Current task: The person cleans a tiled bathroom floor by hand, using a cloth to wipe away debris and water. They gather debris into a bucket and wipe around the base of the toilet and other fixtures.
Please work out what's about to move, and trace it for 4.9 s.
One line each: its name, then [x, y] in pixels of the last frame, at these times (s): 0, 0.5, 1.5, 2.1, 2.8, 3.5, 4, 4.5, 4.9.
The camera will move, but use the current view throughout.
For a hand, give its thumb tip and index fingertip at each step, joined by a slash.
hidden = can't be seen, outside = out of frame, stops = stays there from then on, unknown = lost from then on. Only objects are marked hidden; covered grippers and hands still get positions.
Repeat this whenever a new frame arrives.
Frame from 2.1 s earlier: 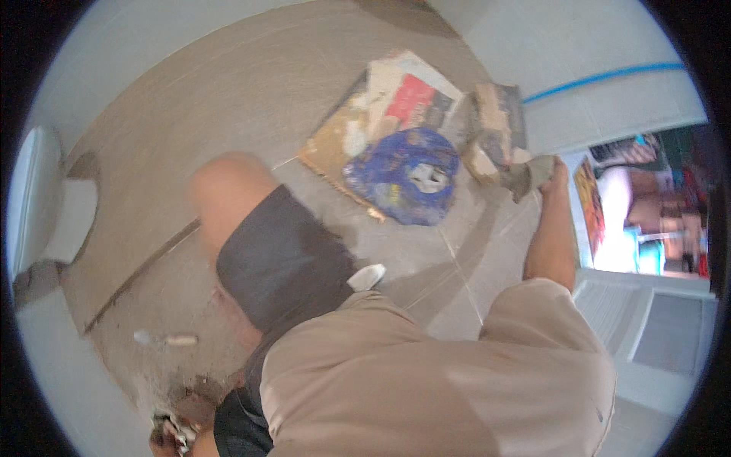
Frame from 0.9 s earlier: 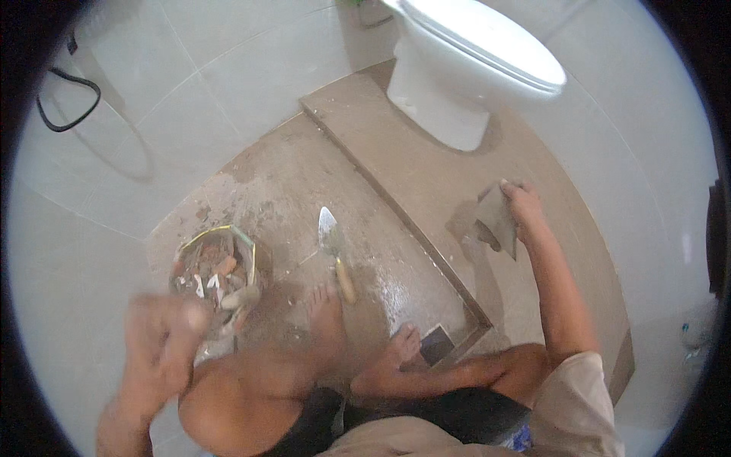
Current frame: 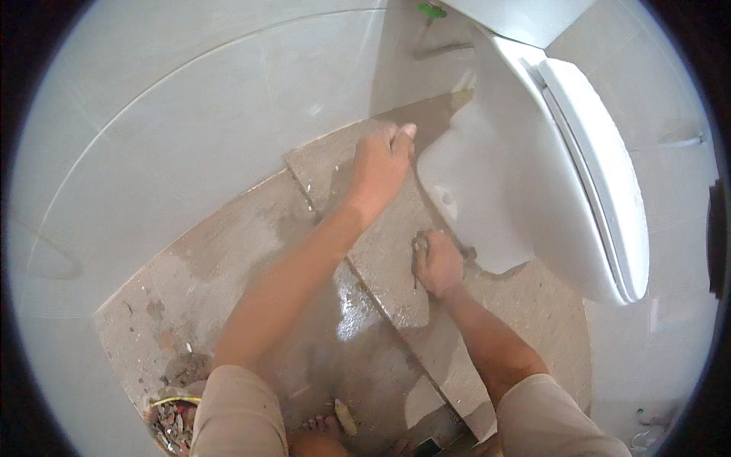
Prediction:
left hand: [412, 140]/[408, 150] [433, 28]/[422, 17] [428, 55]/[434, 60] [464, 21]/[472, 20] [435, 54]/[457, 54] [436, 73]/[442, 81] [464, 20]/[457, 18] [465, 21]/[481, 30] [462, 22]/[473, 25]

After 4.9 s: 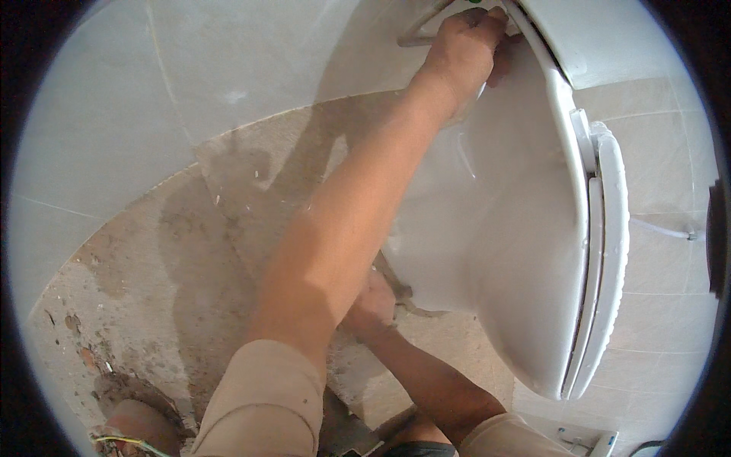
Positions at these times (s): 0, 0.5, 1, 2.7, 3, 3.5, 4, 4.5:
left hand: [494, 19]/[500, 28] [486, 30]/[484, 9] [496, 33]/[496, 22] [486, 19]/[506, 34] [444, 21]/[483, 27] [434, 23]/[476, 31] [438, 12]/[483, 25] [425, 13]/[467, 13]

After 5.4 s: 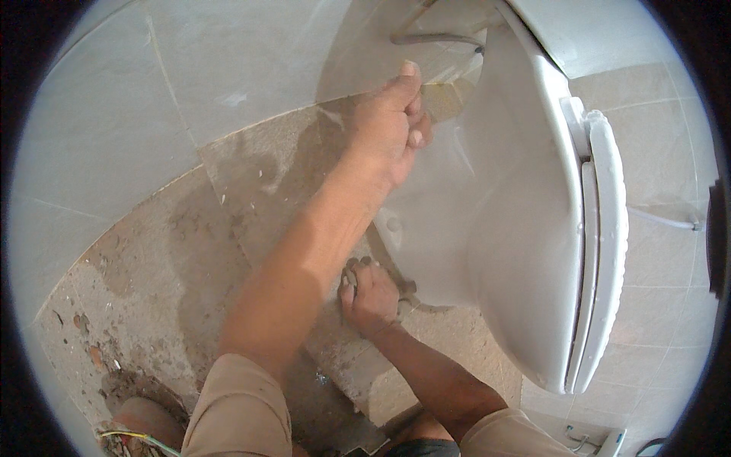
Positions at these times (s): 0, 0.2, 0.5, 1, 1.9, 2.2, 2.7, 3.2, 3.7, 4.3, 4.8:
grey-brown cloth: [351, 274] [353, 275] [353, 276] [358, 275] [357, 285] [353, 276] [349, 276] [353, 296] [354, 276] [357, 281] hidden
left hand: [404, 69]/[424, 97] [438, 132]/[442, 148] [331, 407]/[347, 393] [318, 196]/[319, 185] [476, 19]/[486, 32] [424, 49]/[470, 74] [424, 66]/[449, 80] [474, 8]/[488, 12] [499, 22]/[506, 39] [501, 21]/[506, 29] [500, 28]/[494, 23]

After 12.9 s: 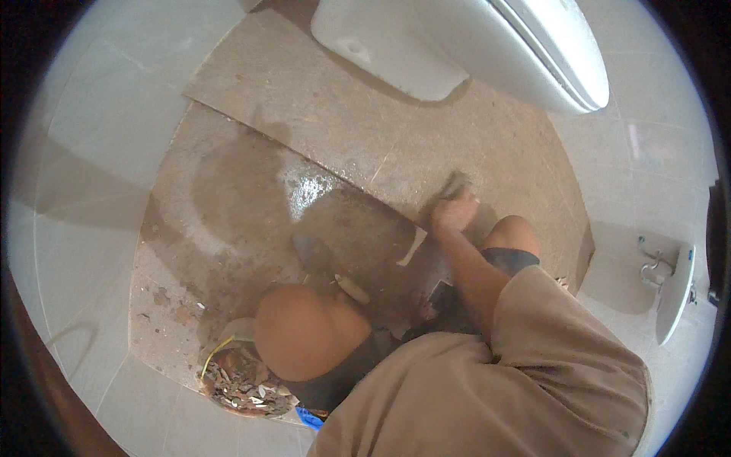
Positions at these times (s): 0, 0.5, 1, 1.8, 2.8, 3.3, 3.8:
grey-brown cloth: [455, 186] [406, 140] [510, 259] [523, 300] [522, 293] [529, 285] [533, 300]
right hand: [446, 201]/[456, 192] [426, 153]/[415, 135] [528, 268]/[523, 266] [524, 301]/[530, 303] [522, 299]/[529, 302] [525, 289]/[532, 293] [539, 304]/[539, 301]

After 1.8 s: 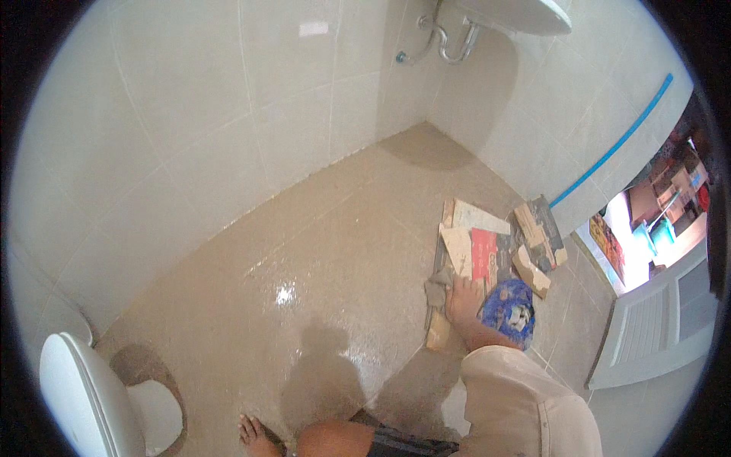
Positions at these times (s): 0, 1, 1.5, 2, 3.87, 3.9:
grey-brown cloth: [440, 289] [426, 296] [418, 287] [445, 270] [505, 191] [501, 188]
left hand: [267, 435]/[242, 420] [259, 455]/[235, 435] [294, 424]/[262, 415] [398, 342]/[379, 330] [379, 216]/[366, 206] [379, 217]/[366, 206]
right hand: [441, 289]/[448, 275] [434, 299]/[445, 281] [420, 296]/[432, 278] [457, 255]/[455, 249] [497, 193]/[504, 195] [493, 191]/[500, 192]

